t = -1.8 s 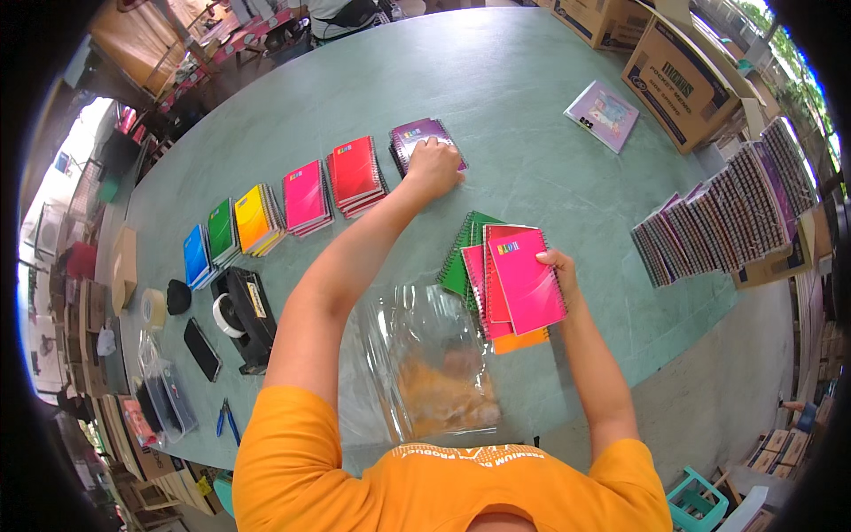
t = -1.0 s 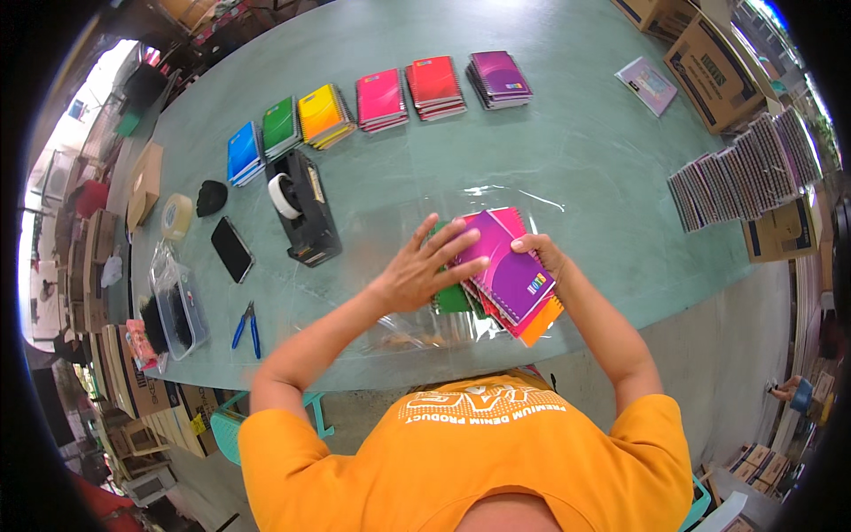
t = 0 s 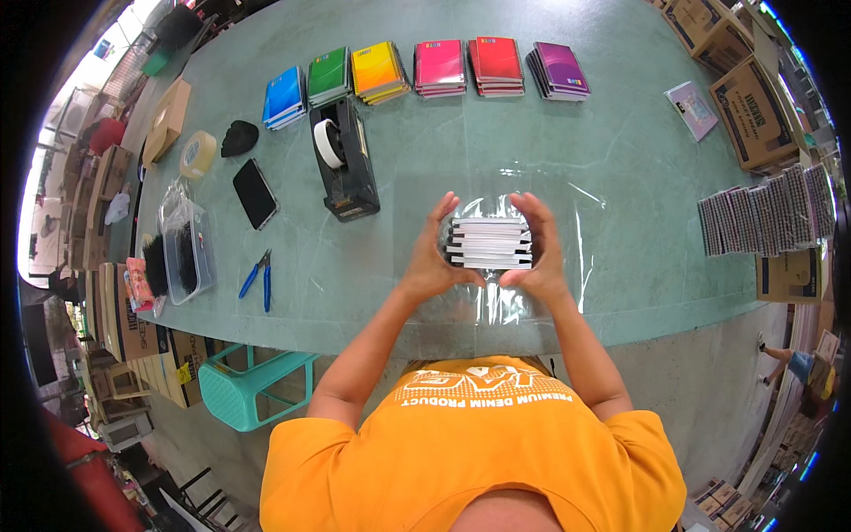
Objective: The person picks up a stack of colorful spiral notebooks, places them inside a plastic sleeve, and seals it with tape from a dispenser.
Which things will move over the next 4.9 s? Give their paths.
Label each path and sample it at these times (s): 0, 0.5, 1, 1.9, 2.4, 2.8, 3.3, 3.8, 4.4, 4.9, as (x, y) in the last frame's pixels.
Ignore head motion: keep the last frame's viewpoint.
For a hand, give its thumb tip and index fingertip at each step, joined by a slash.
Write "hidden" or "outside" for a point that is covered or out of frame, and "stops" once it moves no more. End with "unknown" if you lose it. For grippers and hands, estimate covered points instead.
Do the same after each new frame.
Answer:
stack of colorful spiral notebooks: (489, 243) (498, 250) (503, 257) (490, 232) (485, 232) stops
left hand: (487, 272)/(449, 198) (493, 277)/(475, 224) (488, 275)/(480, 235) (498, 269)/(477, 243) (449, 246)/(437, 232) (434, 284)/(423, 268) (436, 206)/(446, 214) (486, 215)/(466, 182) (488, 139)/(497, 129) (431, 195)/(437, 186)
right hand: (488, 281)/(515, 201) (475, 287)/(515, 226) (491, 278)/(512, 238) (488, 237)/(515, 254) (506, 233)/(520, 243) (548, 246)/(546, 234) (551, 240)/(550, 251) (478, 257)/(485, 265) (469, 270)/(480, 253) (485, 274)/(484, 237)

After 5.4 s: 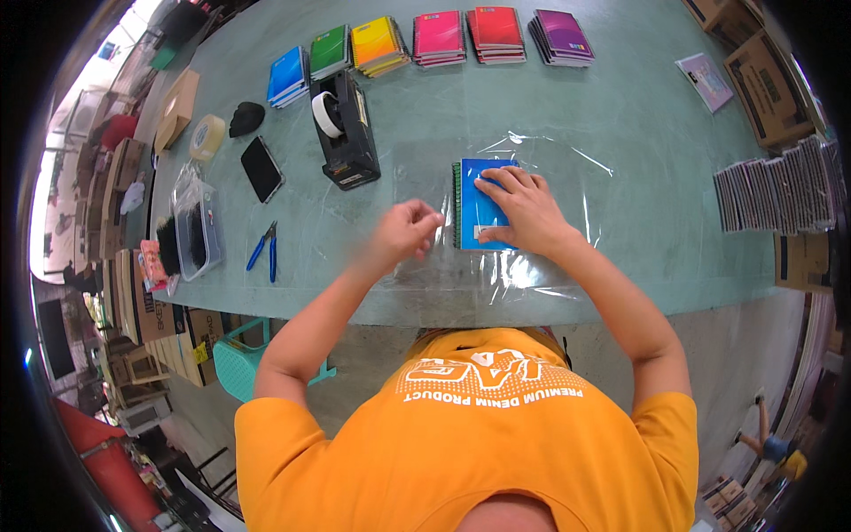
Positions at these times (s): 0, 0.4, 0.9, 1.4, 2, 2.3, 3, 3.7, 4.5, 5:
stack of colorful spiral notebooks: (485, 203) (488, 196) (483, 202) (492, 200) (486, 199) (481, 200) (479, 198) (483, 200) (485, 202) (505, 185)
clear plastic sleeve: (488, 210) (490, 206) (486, 207) (492, 206) (487, 208) (482, 207) (481, 205) (482, 207) (486, 207) (505, 189)
left hand: (437, 213)/(434, 216) (491, 225)/(479, 223) (482, 225)/(467, 221) (361, 152)/(356, 160) (464, 203)/(444, 206) (440, 203)/(436, 203) (486, 229)/(471, 222) (333, 147)/(337, 161) (497, 193)/(474, 182) (474, 223)/(453, 176)
right hand: (485, 242)/(479, 181) (480, 250)/(473, 176) (492, 146)/(483, 119) (513, 217)/(498, 199) (501, 226)/(495, 180) (493, 229)/(487, 184) (485, 230)/(471, 177) (490, 228)/(493, 202) (486, 218)/(488, 148) (519, 224)/(545, 178)

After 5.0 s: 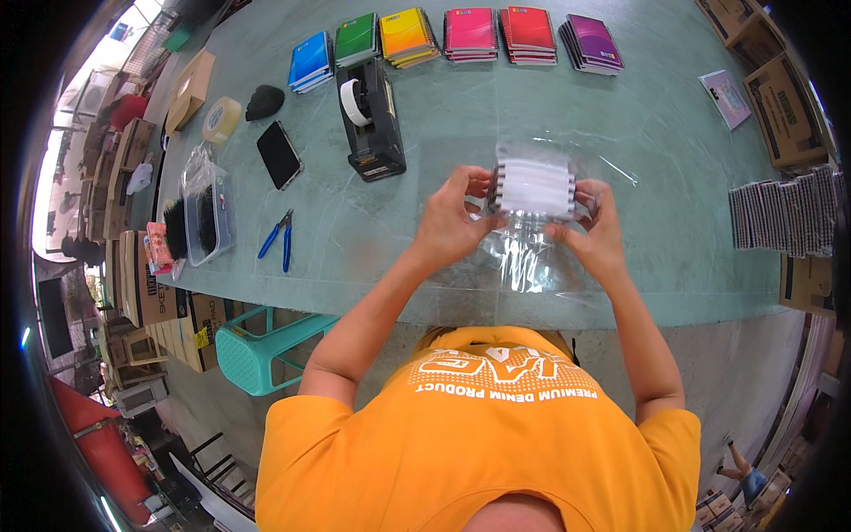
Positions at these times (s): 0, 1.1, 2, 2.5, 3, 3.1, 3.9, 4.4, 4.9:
stack of colorful spiral notebooks: (535, 189) (527, 200) (526, 200) (520, 203) (517, 205) (518, 202) (520, 202) (523, 201) (509, 202)
clear plastic sleeve: (535, 193) (527, 203) (526, 200) (520, 203) (517, 205) (518, 202) (519, 207) (524, 205) (505, 210)
left hand: (502, 224)/(484, 176) (510, 185)/(515, 180) (514, 193)/(507, 166) (503, 228)/(514, 204) (496, 232)/(513, 218) (494, 229)/(507, 211) (364, 180)/(368, 194) (512, 215)/(494, 235) (570, 271)/(568, 257)
right hand: (545, 228)/(573, 184) (539, 236)/(528, 214) (535, 204)/(545, 180) (543, 233)/(526, 210) (528, 229)/(530, 222) (524, 225)/(532, 222) (522, 213)/(518, 170) (520, 229)/(514, 175) (523, 221)/(501, 138)

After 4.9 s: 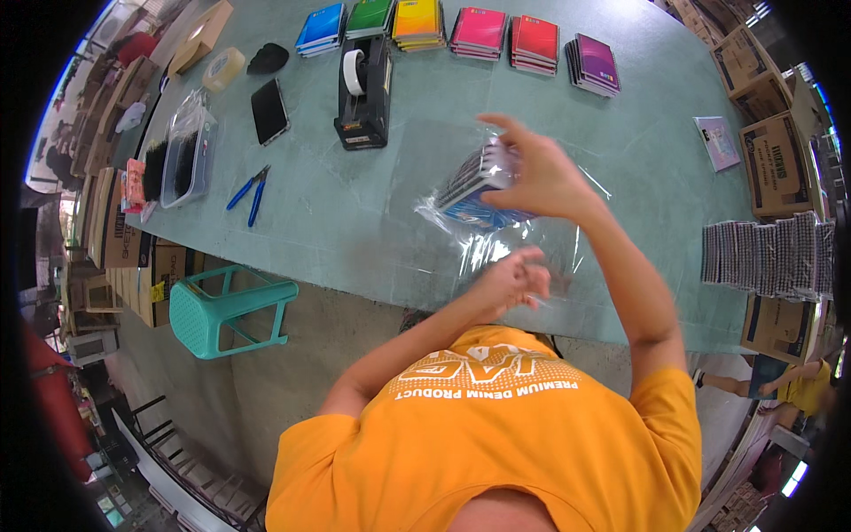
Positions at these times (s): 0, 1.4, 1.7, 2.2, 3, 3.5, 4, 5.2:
stack of colorful spiral notebooks: (484, 186) (530, 179) (525, 179) (524, 190) (510, 181) (515, 178) (533, 183) (511, 185)
clear plastic sleeve: (479, 193) (530, 179) (527, 174) (524, 190) (512, 178) (516, 176) (533, 183) (511, 185)
left hand: (533, 270)/(534, 257) (502, 185)/(531, 157) (475, 229)/(493, 222) (512, 171)/(525, 175) (469, 183)/(492, 168) (510, 199)/(514, 134) (508, 178)/(523, 168) (354, 87)/(351, 102)
right hand: (495, 207)/(489, 125) (529, 217)/(556, 188) (529, 223)/(541, 195) (524, 226)/(519, 195) (521, 222)/(520, 202) (519, 202)/(529, 191) (527, 190)/(533, 174) (523, 205)/(502, 173)

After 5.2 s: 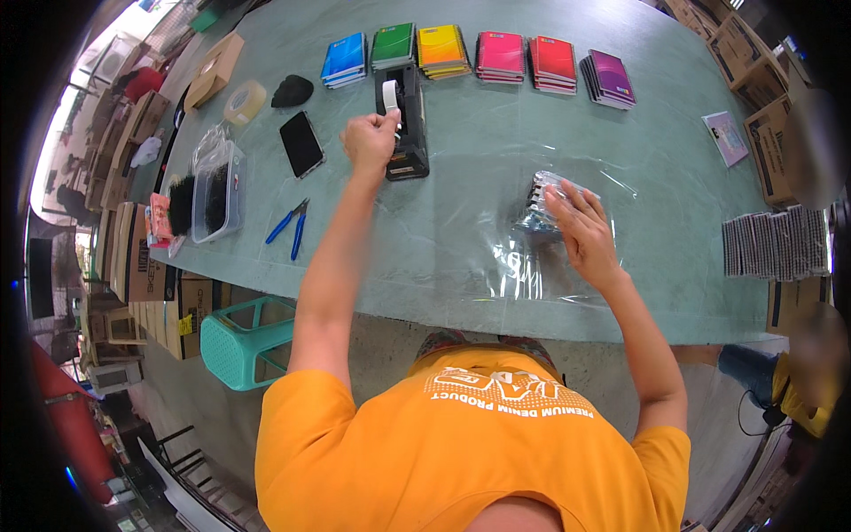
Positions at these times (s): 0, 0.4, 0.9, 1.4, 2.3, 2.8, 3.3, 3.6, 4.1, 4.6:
stack of colorful spiral notebooks: (556, 206) (562, 203) (552, 207) (560, 219) (823, 257) hidden hidden hidden hidden hidden
clear plastic sleeve: (556, 206) (562, 203) (552, 207) (560, 219) (823, 257) hidden hidden hidden hidden hidden
stack of colorful spiral notebooks: hidden hidden hidden hidden hidden hidden (356, 57) (359, 61) (477, 60) (494, 92)
left hand: (393, 117)/(390, 132) (399, 180)/(397, 191) (538, 225)/(519, 236) (549, 245)/(556, 188) (816, 278)/(831, 278) (677, 206)/(688, 179) (349, 59)/(339, 61) (353, 66)/(335, 70) (405, 59)/(405, 46) (461, 55)/(470, 51)
right hand: (567, 224)/(548, 196) (565, 221)/(559, 182) (548, 237)/(556, 179) (589, 192)/(577, 190) unknown

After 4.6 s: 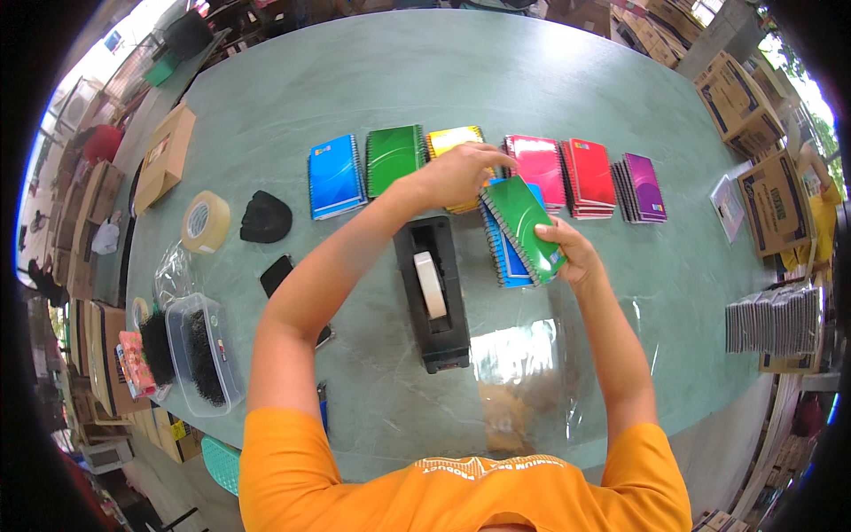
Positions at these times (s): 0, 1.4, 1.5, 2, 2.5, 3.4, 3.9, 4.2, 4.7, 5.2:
stack of colorful spiral notebooks: (521, 233) (543, 263) (561, 260) (593, 273) (627, 285) (645, 307) (669, 296) (662, 301) (697, 324) (695, 349)
left hand: (483, 186)/(493, 178) (510, 215)/(511, 207) (550, 258)/(552, 251) (577, 229)/(581, 220) (593, 186)/(596, 180) (639, 262)/(654, 268) (670, 289)/(668, 280) (631, 213)/(625, 200) (666, 356)/(714, 334) (686, 350)/(716, 330)
right hand: (540, 215)/(519, 218) (571, 246)/(543, 240) (577, 251)/(551, 244) (628, 253)/(597, 249) (644, 278)/(623, 271) (670, 274)/(638, 271) (687, 279)/(669, 271) (678, 286)/(662, 282) (705, 308)/(683, 291) (710, 311)/(689, 306)

